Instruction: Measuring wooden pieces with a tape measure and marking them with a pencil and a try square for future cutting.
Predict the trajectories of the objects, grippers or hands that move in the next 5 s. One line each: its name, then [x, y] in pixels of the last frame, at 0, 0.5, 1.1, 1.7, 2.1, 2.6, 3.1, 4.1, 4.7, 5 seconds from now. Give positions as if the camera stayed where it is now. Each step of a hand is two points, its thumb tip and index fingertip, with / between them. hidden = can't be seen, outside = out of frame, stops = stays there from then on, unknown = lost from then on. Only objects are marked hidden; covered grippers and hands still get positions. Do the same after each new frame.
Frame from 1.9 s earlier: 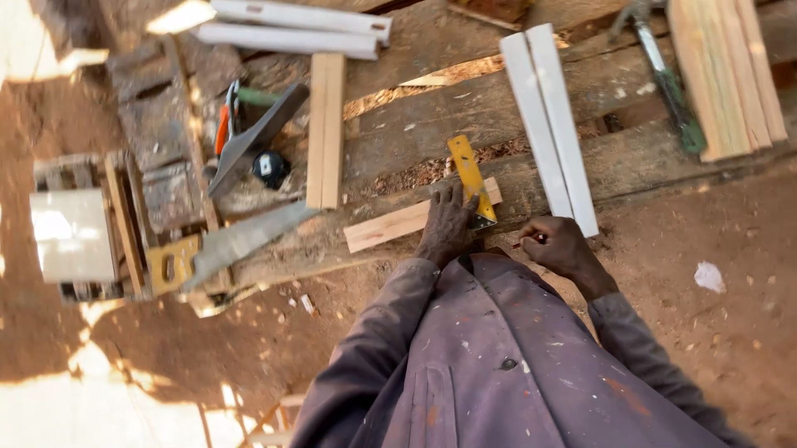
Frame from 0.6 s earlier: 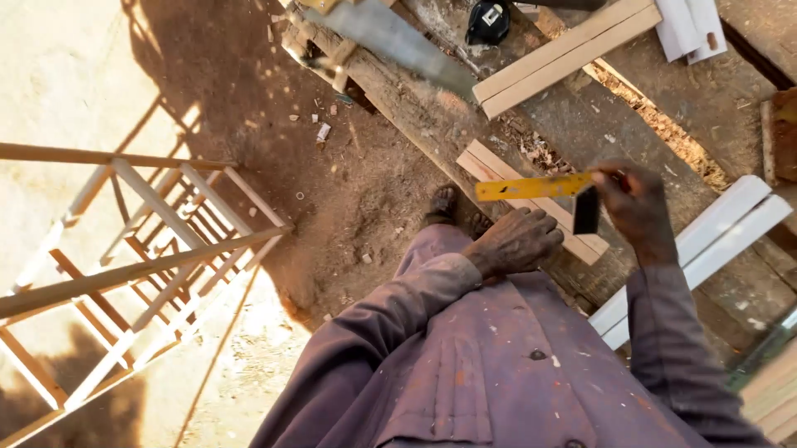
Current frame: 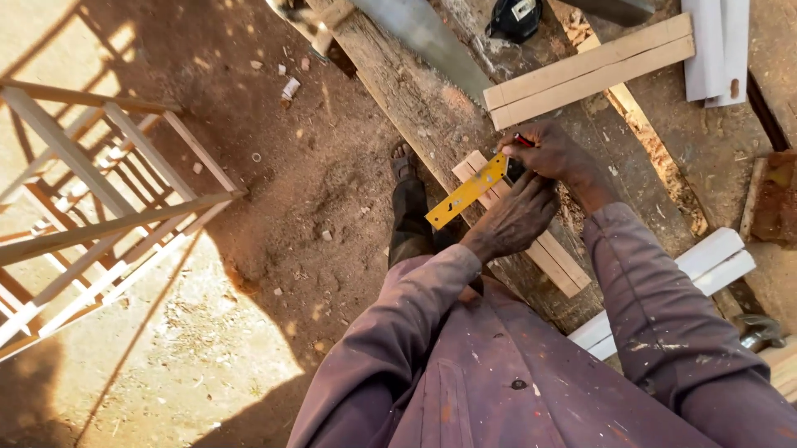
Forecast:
yellow try square: [474, 187] [468, 188] [468, 187] [470, 188] [465, 196] [463, 196] [469, 187] [703, 383] [597, 391] [601, 329]
red pencil: [522, 141] [518, 136] [516, 136] [499, 150] [475, 151] [473, 149] [517, 126] outside outside [571, 375]
pair of short wooden strips: [521, 224] [516, 218] [517, 217] [515, 217] [515, 218] [513, 216] [516, 216] [537, 233] [527, 223] [536, 237]
left hand: [566, 210]/[556, 197] [554, 209]/[546, 190] [562, 219]/[544, 189] [565, 224]/[541, 193] [564, 214]/[542, 188] [558, 203]/[543, 181] [555, 203]/[545, 180] [521, 244]/[552, 226] [513, 227]/[523, 226] [537, 255]/[543, 236]
right hand: [504, 150]/[498, 152] [497, 146]/[494, 141] [496, 142]/[494, 140] [505, 121]/[494, 142] [473, 137]/[473, 150] [468, 147]/[469, 160] [516, 115]/[515, 136] [713, 431]/[692, 442] [575, 431]/[565, 427] [570, 358]/[568, 353]

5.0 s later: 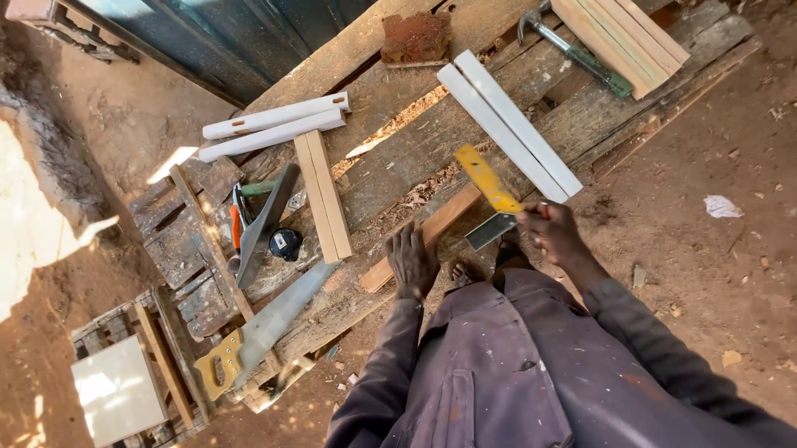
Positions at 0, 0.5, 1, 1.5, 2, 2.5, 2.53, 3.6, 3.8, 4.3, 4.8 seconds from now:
yellow try square: [493, 189] [453, 186] [452, 186] [451, 185] [452, 184] [451, 185] [451, 186] [448, 183] [472, 176] [504, 180] [453, 185]
red pencil: [538, 210] [497, 203] [495, 207] [501, 203] [506, 203] [485, 191] [484, 190] [489, 203] [511, 196] [542, 203] [488, 205]
left hand: [437, 236]/[422, 231] [474, 232]/[462, 204] [472, 227]/[464, 205] [471, 227]/[463, 204] [469, 228]/[464, 205] [471, 227]/[463, 205] [472, 227]/[463, 205] [470, 230]/[464, 207] [457, 221]/[432, 202] [436, 234]/[424, 221] [481, 224]/[460, 196]
right hand: [519, 214]/[520, 211] [478, 205]/[477, 204] [476, 206]/[475, 207] [482, 201]/[481, 208] [510, 185]/[506, 194] [485, 191]/[479, 182] [484, 190]/[478, 181] [474, 205]/[477, 213] [490, 202]/[492, 201] [522, 206]/[523, 204] [470, 208]/[469, 212]

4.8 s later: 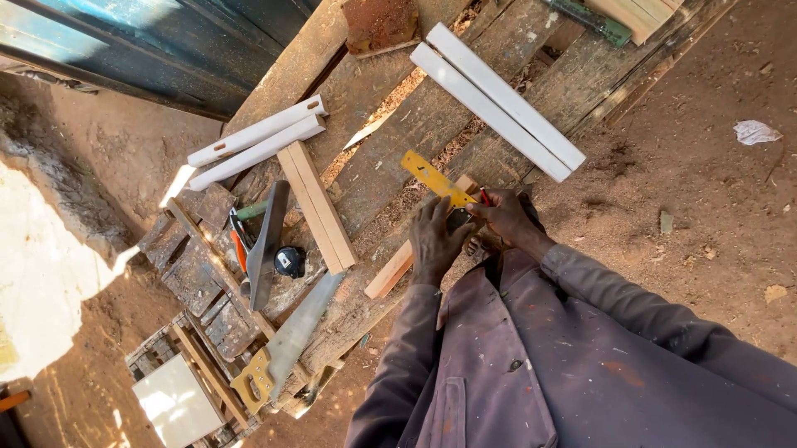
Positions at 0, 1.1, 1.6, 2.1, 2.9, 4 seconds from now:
red pencil: [484, 197] [484, 194] [504, 199] [478, 185] [495, 212] [497, 205]
left hand: [477, 224]/[451, 198] [466, 222]/[455, 202] [466, 222]/[456, 200] [465, 221]/[455, 200] [467, 221]/[455, 201] [450, 224]/[429, 212]
right hand: [467, 202]/[467, 206] [465, 199]/[465, 199] [509, 166]/[494, 183] [472, 185]/[464, 177] [494, 187]/[490, 199] [477, 210]/[476, 209]

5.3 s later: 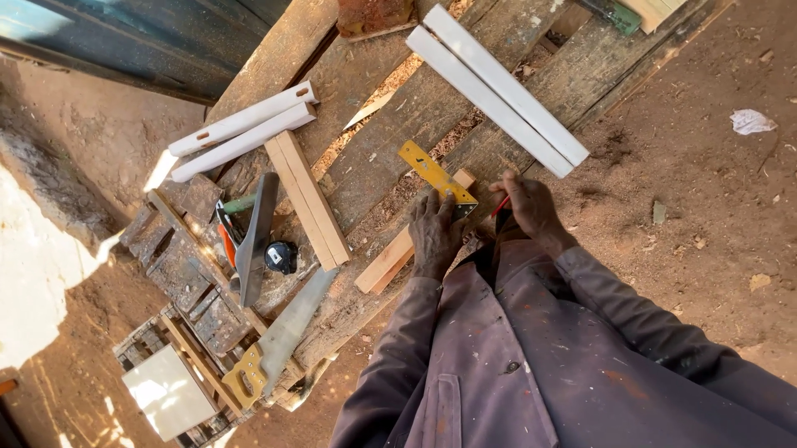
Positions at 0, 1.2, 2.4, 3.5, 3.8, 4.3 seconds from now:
yellow try square: [442, 178] [438, 180] [573, 151] [454, 164] [445, 181] [436, 177]
red pencil: [502, 203] [498, 205] [628, 185] [507, 157] [494, 174] [483, 178]
left hand: [468, 220]/[452, 194] [467, 217]/[451, 193] [427, 231]/[416, 226] [402, 259]/[427, 254] [437, 235]/[446, 253] [474, 211]/[455, 191]
right hand: [507, 173]/[489, 189] [490, 209]/[489, 212] [598, 193]/[600, 186] [487, 171]/[490, 168] [478, 189]/[478, 186] [468, 197]/[470, 195]

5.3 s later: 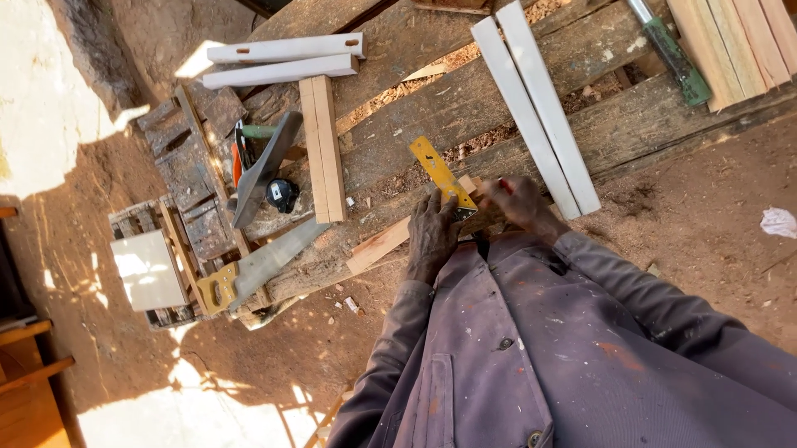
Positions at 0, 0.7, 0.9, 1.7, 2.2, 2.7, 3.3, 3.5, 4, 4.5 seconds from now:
yellow try square: [447, 179] [443, 178] [442, 179] [444, 179] [491, 163] [503, 178] [445, 176] stops
red pencil: [501, 185] [464, 167] [453, 164] [492, 195] [527, 194] [536, 221] [480, 204] [481, 204] [481, 204] [490, 203]
left hand: [463, 223]/[455, 197] [464, 223]/[454, 196] [462, 223]/[454, 196] [462, 222]/[455, 196] [436, 241]/[411, 207] [417, 232]/[407, 219] [456, 230]/[453, 204] stops
right hand: [487, 183]/[484, 200] [457, 170]/[467, 186] [445, 163]/[460, 178] [482, 199]/[491, 214] [504, 206]/[513, 212] [513, 227]/[516, 231] [462, 206]/[462, 211] [464, 207]/[463, 210] [464, 206]/[463, 212] [475, 202]/[475, 208]

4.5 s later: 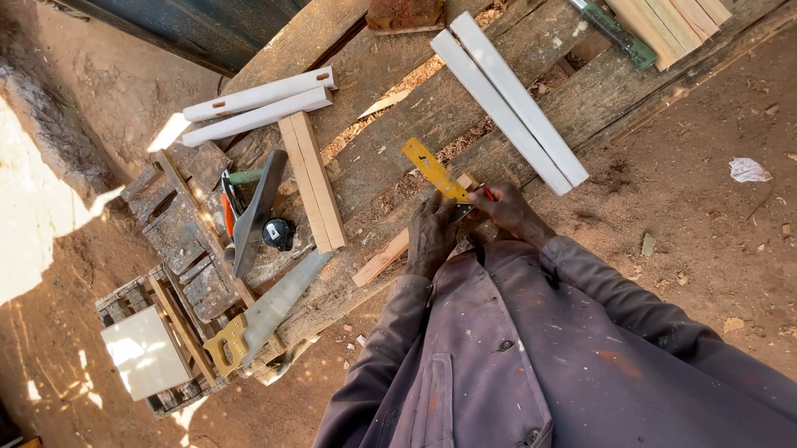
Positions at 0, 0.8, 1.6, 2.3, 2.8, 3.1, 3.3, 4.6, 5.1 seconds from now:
yellow try square: [440, 175] [442, 174] [439, 175] [478, 172] [439, 189] [440, 184] [443, 181] [443, 182] [437, 179]
red pencil: [487, 193] [482, 181] [482, 194] [526, 194] [483, 204] [487, 200] [487, 199] [494, 198] [488, 184]
left hand: [460, 222]/[455, 199] [460, 220]/[454, 197] [464, 219]/[455, 195] [418, 233]/[410, 219] [423, 236]/[418, 228] [457, 227]/[439, 203] [466, 226]/[450, 193] [464, 226]/[452, 203] [455, 222]/[448, 199]
right hand: [472, 194]/[474, 201] [479, 179]/[474, 176] [467, 202]/[473, 204] [505, 197]/[504, 195] [466, 207]/[465, 207] [468, 204]/[468, 201] [468, 203]/[468, 201] [502, 174]/[488, 188] [488, 178]/[483, 178]

